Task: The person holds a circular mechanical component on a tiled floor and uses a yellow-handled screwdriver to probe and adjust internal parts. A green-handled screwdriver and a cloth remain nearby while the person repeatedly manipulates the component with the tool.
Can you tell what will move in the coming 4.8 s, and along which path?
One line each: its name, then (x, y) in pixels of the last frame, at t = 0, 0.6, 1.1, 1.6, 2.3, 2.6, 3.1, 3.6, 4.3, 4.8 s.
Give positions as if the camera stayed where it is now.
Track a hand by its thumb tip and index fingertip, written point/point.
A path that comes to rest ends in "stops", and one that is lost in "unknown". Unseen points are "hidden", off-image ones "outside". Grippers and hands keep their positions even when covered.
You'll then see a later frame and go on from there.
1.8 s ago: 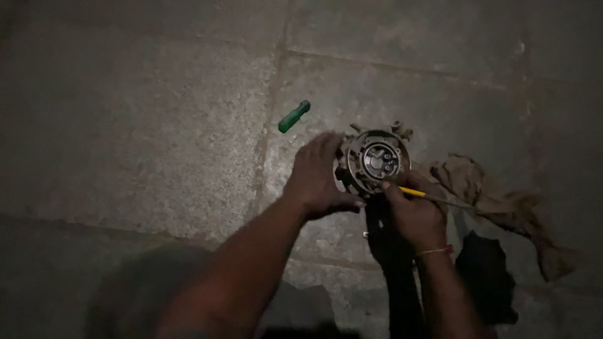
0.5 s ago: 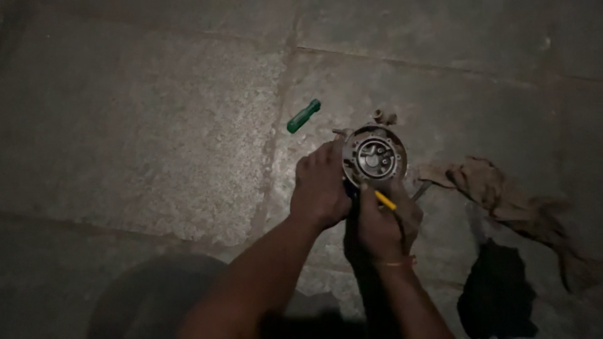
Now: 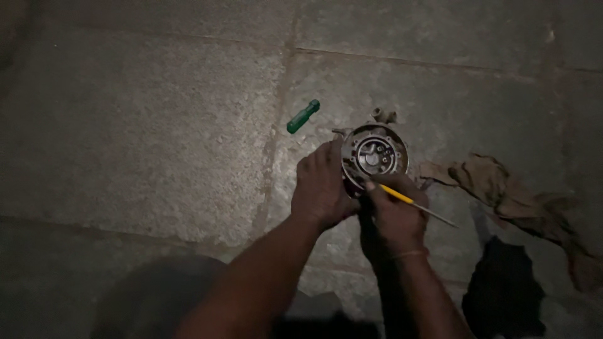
yellow-handled screwdriver: (397, 195) (383, 195) (389, 195) (387, 195) (394, 194) (400, 195) (390, 195) (383, 197) (390, 195) (388, 194)
left hand: (361, 201)/(336, 138) (358, 182)/(334, 134) (359, 191)/(334, 136) (359, 182)/(342, 129) (362, 192)/(334, 135) (367, 202)/(336, 137) (358, 192)/(334, 133) (350, 186)/(337, 138) (359, 186)/(337, 134) (358, 185)/(342, 134)
right hand: (363, 186)/(365, 184) (358, 183)/(360, 183) (362, 185)/(362, 178) (365, 184)/(369, 182) (367, 185)/(366, 181) (373, 183)/(377, 177) (363, 184)/(365, 179) (360, 182)/(361, 179) (367, 181)/(368, 177) (365, 181)/(366, 178)

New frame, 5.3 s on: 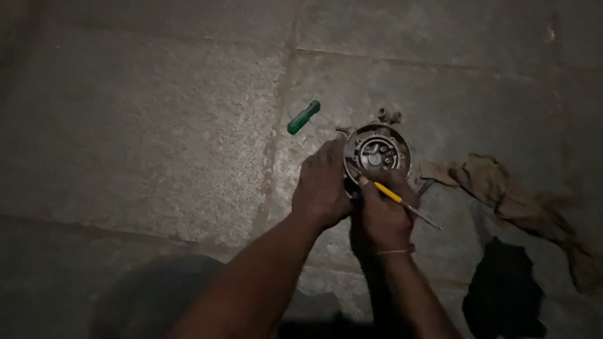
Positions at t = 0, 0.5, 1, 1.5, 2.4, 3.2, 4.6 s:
yellow-handled screwdriver: (389, 193) (391, 191) (395, 200) (395, 199) (396, 184) (393, 197) (380, 202)
right hand: (364, 179)/(364, 176) (363, 178)/(364, 175) (372, 189)/(371, 182) (373, 186)/(374, 179) (369, 171)/(371, 166) (370, 183)/(378, 169) (365, 185)/(366, 175)

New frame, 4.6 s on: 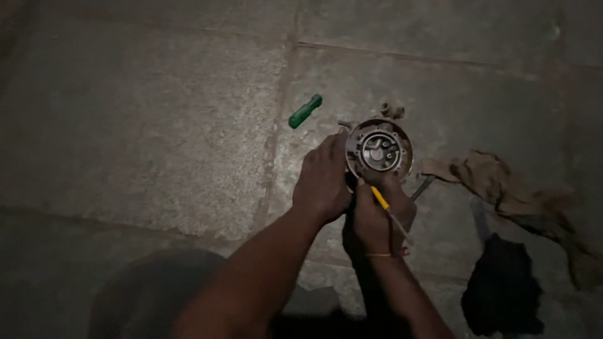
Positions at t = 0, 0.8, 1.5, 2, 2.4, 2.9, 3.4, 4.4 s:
yellow-handled screwdriver: (381, 198) (385, 205) (386, 216) (367, 211) (374, 220) (375, 200) (415, 184) (408, 201)
left hand: (354, 177)/(343, 129) (359, 184)/(345, 135) (363, 186)/(342, 137) (356, 178)/(346, 129) (355, 175)/(343, 131) (351, 172)/(346, 128) (374, 192)/(348, 133) (373, 196)/(342, 129)
right hand: (366, 180)/(366, 171) (364, 192)/(362, 183) (365, 194)/(366, 183) (357, 196)/(355, 185) (356, 193)/(356, 185) (361, 184)/(364, 186) (380, 183)/(385, 182) (383, 189)/(386, 187)

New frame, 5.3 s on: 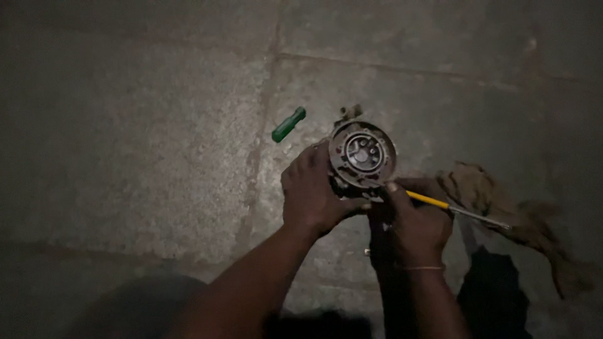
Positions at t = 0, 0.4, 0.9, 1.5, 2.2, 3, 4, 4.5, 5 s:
circular metal mechanical component: (363, 153) (366, 153) (370, 161) (372, 160) (373, 160) (374, 157) (374, 158) (375, 159) (377, 155)
yellow-handled screwdriver: (428, 200) (425, 196) (388, 218) (377, 210) (366, 230) (390, 190) (429, 246) stops
small metal rod tool: (412, 197) (412, 197) (412, 197) (412, 197) (412, 197) hidden (397, 219) (410, 177) hidden
left hand: (368, 208)/(322, 141) (359, 200)/(328, 140) (352, 218)/(330, 145) (354, 193)/(331, 139) (354, 187)/(334, 137) (373, 197)/(336, 146) (370, 211)/(333, 137) (374, 209)/(336, 138) (365, 202)/(340, 135)
right hand: (390, 190)/(396, 190) (382, 197)/(388, 201) (361, 206)/(364, 197) (364, 195)/(365, 188) (364, 196)/(364, 189) (379, 188)/(386, 174) (403, 228)/(400, 207) (418, 190)/(420, 183) (377, 185)/(383, 176)

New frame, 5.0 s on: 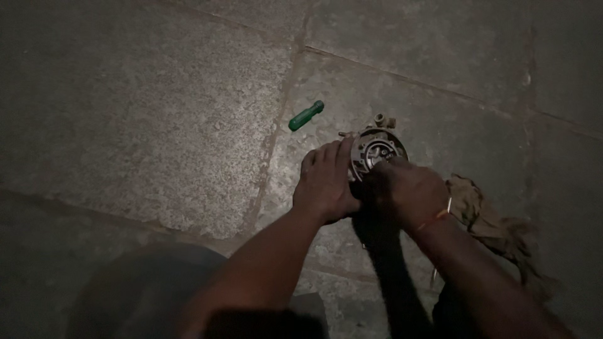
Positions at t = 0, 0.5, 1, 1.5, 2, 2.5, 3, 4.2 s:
small metal rod tool: hidden hidden hidden hidden hidden (404, 178) hidden (385, 194)
left hand: (361, 202)/(346, 135) (353, 192)/(344, 140) (347, 178)/(346, 136) (338, 186)/(345, 139) (354, 184)/(344, 136) (371, 206)/(343, 135) (355, 187)/(345, 129) (363, 207)/(342, 136)
right hand: (375, 186)/(381, 179) (372, 186)/(379, 178) (363, 179)/(377, 172) (361, 179)/(368, 171) (361, 179)/(373, 172) (405, 183)/(413, 178) (366, 184)/(364, 173) (397, 203)/(392, 192)

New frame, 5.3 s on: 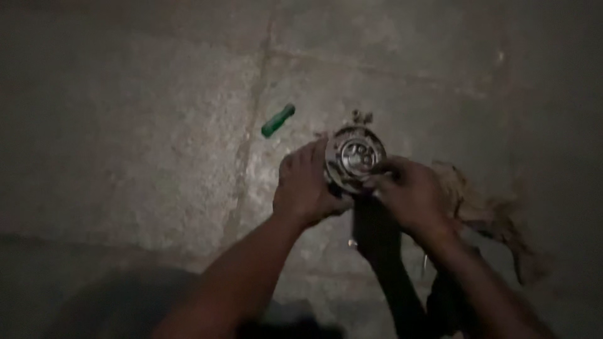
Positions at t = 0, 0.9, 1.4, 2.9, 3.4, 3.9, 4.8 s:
circular metal mechanical component: (356, 157) (354, 161) (354, 161) (359, 157) (353, 155) (353, 159) (346, 170)
yellow-handled screwdriver: (426, 247) (426, 247) (426, 247) (378, 159) (329, 136) (335, 125) (310, 123)
small metal rod tool: (373, 176) (369, 192) (365, 190) (338, 221) stops
left hand: (355, 202)/(319, 136) (352, 213)/(319, 138) (349, 213)/(316, 140) (356, 206)/(325, 138) (339, 179)/(325, 134) (344, 205)/(325, 144) (351, 191)/(330, 153)
right hand: (376, 180)/(378, 170) (377, 194)/(372, 198) (372, 189)/(374, 192) (394, 157)/(397, 148) (351, 154)/(360, 128) (353, 133)/(359, 121) (319, 142)/(325, 128)

